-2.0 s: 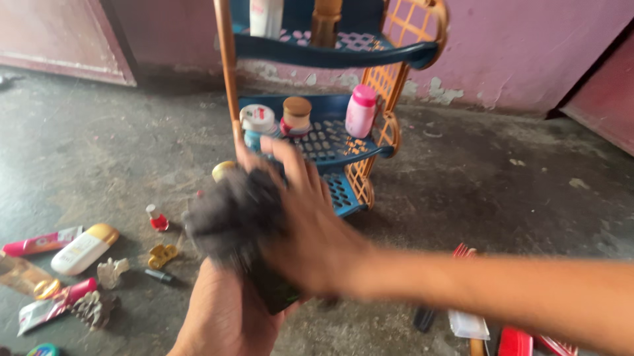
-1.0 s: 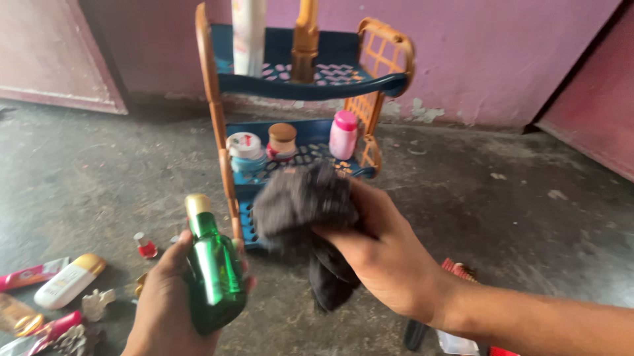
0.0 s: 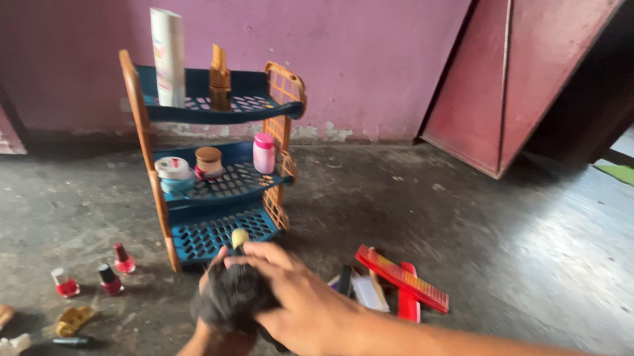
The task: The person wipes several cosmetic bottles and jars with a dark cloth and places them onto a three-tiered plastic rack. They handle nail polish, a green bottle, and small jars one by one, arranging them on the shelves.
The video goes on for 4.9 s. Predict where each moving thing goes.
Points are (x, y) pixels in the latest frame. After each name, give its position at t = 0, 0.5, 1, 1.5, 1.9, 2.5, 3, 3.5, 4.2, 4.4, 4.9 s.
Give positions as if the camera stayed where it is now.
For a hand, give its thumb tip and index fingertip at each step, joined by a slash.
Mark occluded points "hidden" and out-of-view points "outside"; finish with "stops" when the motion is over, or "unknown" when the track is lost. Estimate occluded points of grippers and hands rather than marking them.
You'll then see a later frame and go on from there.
dark grey cloth: (236, 297) (264, 283) outside (296, 316) outside (233, 318) outside (257, 355) (237, 315) (239, 291) outside
green bottle with gold cap: (240, 257) (277, 344) (243, 314) (276, 331) (304, 345) (237, 300) (249, 325) (254, 317) (227, 305) (239, 325) (248, 327)
left hand: (221, 249)/(254, 250) (261, 307)/(293, 309) (220, 292)/(245, 294) (305, 339)/(298, 310) outside/(305, 323) (250, 304)/(249, 294) (215, 304)/(246, 304) (246, 300)/(252, 299) (230, 302)/(238, 294) (225, 303)/(235, 294) (219, 306)/(235, 305)
right hand: (262, 311)/(236, 263) (275, 293)/(282, 262) outside/(245, 352) (310, 329)/(298, 291) (324, 340)/(334, 351) (237, 330)/(233, 289) outside/(270, 339) outside/(261, 332) (254, 320)/(256, 308) (252, 299)/(260, 302) outside

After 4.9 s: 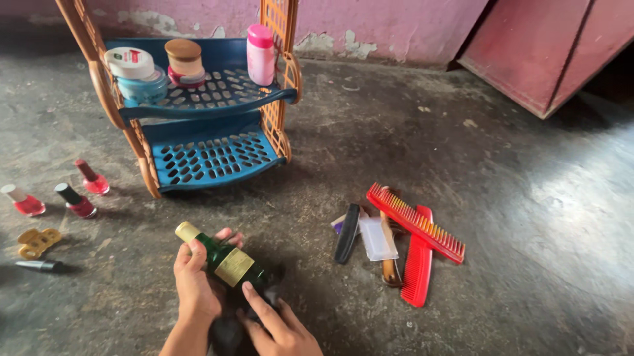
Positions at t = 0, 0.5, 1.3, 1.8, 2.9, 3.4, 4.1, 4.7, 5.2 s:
dark grey cloth: (236, 324) (173, 306) (193, 310) (159, 291) (262, 282) (323, 277) (323, 278) (249, 218) (308, 240)
green bottle with gold cap: (226, 260) (184, 256) (197, 251) (188, 234) hidden (321, 298) (294, 281) (266, 264) (279, 253)
left hand: (190, 237)/(211, 236) (165, 240)/(207, 244) (158, 246)/(208, 232) (181, 245)/(217, 237) (284, 301)/(278, 269) (302, 303)/(298, 283) (302, 296)/(294, 273) (298, 271)/(287, 260) (287, 266)/(277, 243)
right hand: (253, 326)/(245, 308) (203, 303)/(170, 268) (213, 320)/(216, 276) (192, 296)/(182, 239) (284, 300)/(263, 245) (299, 306)/(317, 312) (314, 304)/(317, 297) (264, 237)/(271, 222) (290, 257)/(295, 244)

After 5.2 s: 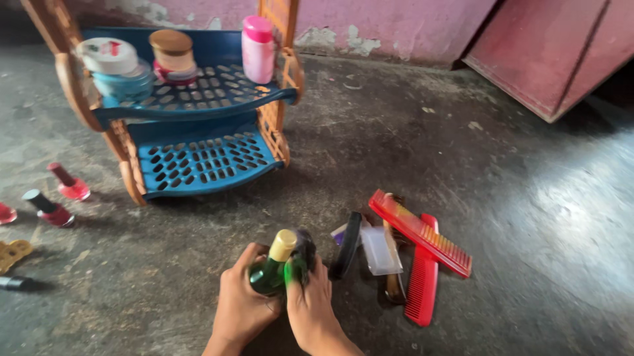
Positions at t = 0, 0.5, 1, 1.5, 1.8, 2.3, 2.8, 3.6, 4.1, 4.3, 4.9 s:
dark grey cloth: (304, 251) (249, 243) (245, 303) (282, 268) hidden hidden hidden hidden (288, 336) (256, 318) (141, 268)
green bottle with gold cap: (271, 269) (222, 237) (223, 259) (201, 215) outside outside outside outside hidden hidden hidden
left hand: (281, 282)/(270, 256) (201, 243)/(233, 232) (192, 246)/(225, 239) (214, 192)/(209, 188) outside/(268, 7) outside outside outside (168, 219)/(183, 181) (115, 233)/(129, 193) (17, 230)/outside
right hand: (284, 270)/(290, 256) (248, 264)/(253, 222) (235, 322)/(231, 283) (271, 287)/(269, 258) (271, 90)/(292, 58) outside outside (211, 34)/outside (291, 312)/(273, 278) (235, 280)/(226, 272) (128, 297)/(139, 247)

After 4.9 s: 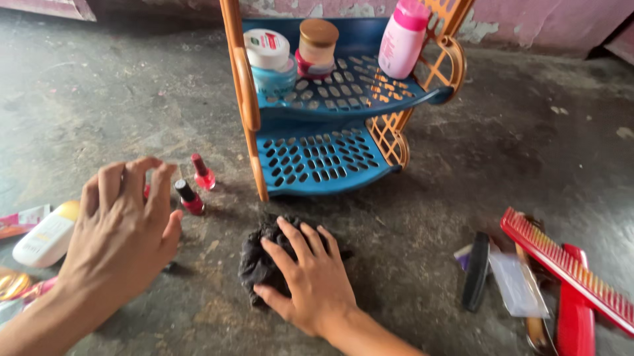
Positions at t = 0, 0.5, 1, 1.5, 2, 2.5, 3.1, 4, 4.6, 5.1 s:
dark grey cloth: (269, 262) (266, 259) (265, 260) (333, 265) (337, 317) (390, 318) (408, 308) hidden hidden hidden
dark red nail polish with black cap: (189, 198) (208, 228) (223, 254) (277, 292) (296, 289) (315, 287) (370, 217) outside outside (449, 1)
left hand: (177, 215)/(164, 164) (222, 181)/(213, 165) (217, 209)/(227, 198) (264, 252)/(262, 241) (363, 220)/(336, 202) (321, 258)/(345, 285) (412, 323)/(363, 271) outside outside (294, 111)/(311, 47)
right hand: (259, 290)/(268, 240) (260, 290)/(269, 243) (266, 295)/(269, 252) (329, 289)/(338, 265) (349, 317)/(348, 302) (369, 333)/(381, 302) (382, 280)/(384, 279) unknown

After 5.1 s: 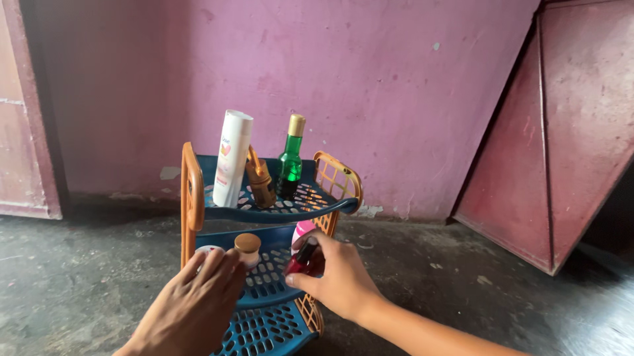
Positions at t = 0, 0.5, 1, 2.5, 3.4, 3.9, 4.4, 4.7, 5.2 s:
dark red nail polish with black cap: (303, 259) (273, 268) (272, 249) stops
left hand: (228, 308)/(241, 266) (201, 342)/(209, 302) (205, 346)/(208, 303) outside outside outside outside outside outside
right hand: (291, 278)/(298, 256) (267, 281)/(279, 270) (267, 266)/(287, 254) outside outside outside outside outside outside

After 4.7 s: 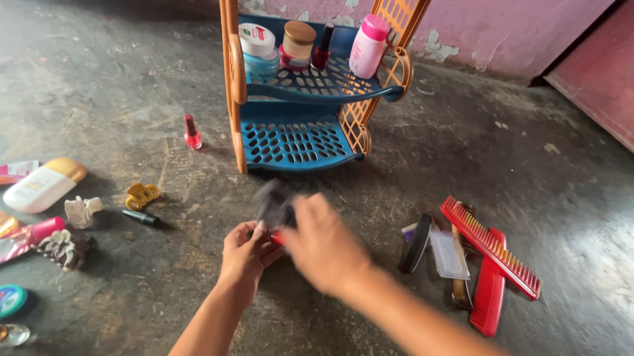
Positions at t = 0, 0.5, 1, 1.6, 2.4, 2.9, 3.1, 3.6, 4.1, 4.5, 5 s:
dark grey cloth: (277, 206) (284, 219) (270, 231) (275, 245) (285, 241) (329, 237) (319, 227) (318, 202) stops
red nail polish with white cap: (274, 236) (269, 236) hidden hidden hidden (284, 253) (283, 238) (421, 73) outside (349, 56) (343, 39)
left hand: (262, 222)/(266, 225) (256, 226)/(268, 231) (244, 227)/(258, 225) (257, 232)/(262, 229) (274, 249)/(265, 226) (278, 247)/(279, 242) (279, 230)/(279, 227) (395, 91)/(390, 57) (379, 24)/outside (323, 132)/(324, 88) (306, 135)/(322, 85)
right hand: (289, 236)/(302, 216) (287, 222)/(296, 222) (284, 265)/(290, 215) (288, 269)/(276, 230) (298, 266)/(298, 235) (327, 239)/(338, 230) (308, 241)/(337, 217) (362, 183)/(385, 151) (376, 34)/(386, 24) (332, 75)/(342, 70) (331, 59)/(343, 56)

